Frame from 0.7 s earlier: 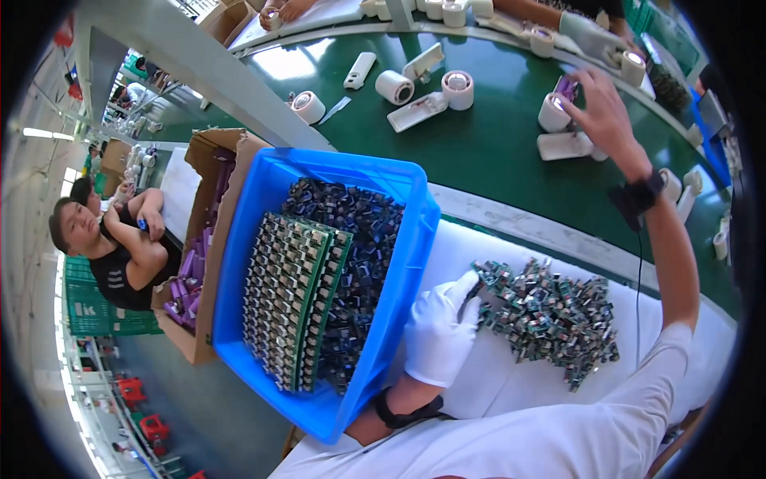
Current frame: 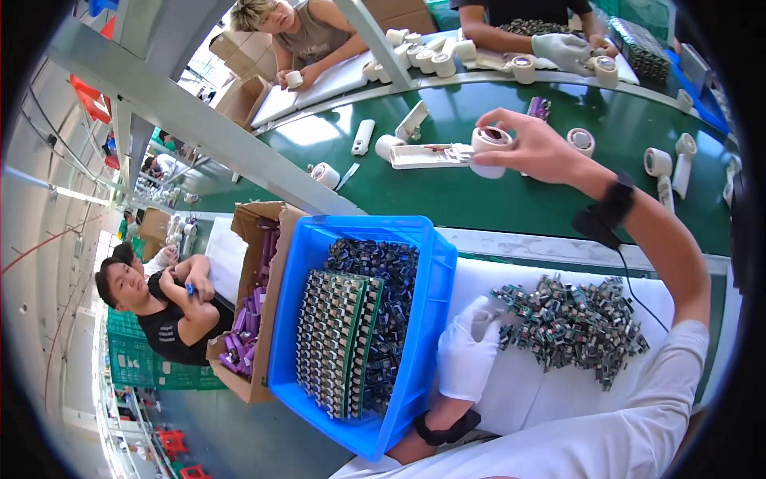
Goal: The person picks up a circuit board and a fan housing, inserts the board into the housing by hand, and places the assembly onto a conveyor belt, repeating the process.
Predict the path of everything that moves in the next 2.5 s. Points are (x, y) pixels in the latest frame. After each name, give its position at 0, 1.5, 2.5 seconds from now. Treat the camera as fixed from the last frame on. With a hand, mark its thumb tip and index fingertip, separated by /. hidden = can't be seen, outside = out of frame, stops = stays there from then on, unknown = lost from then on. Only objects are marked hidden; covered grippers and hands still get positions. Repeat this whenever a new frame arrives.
white fan housing: (464, 153) (629, 386) (619, 384)
small green circuit board: hidden (585, 408) (596, 387)
left hand: (494, 324)/(488, 310) (578, 413)/(593, 394) (589, 395)/(602, 375)
right hand: (479, 164)/(480, 131) (603, 408)/(606, 393) (608, 405)/(611, 400)

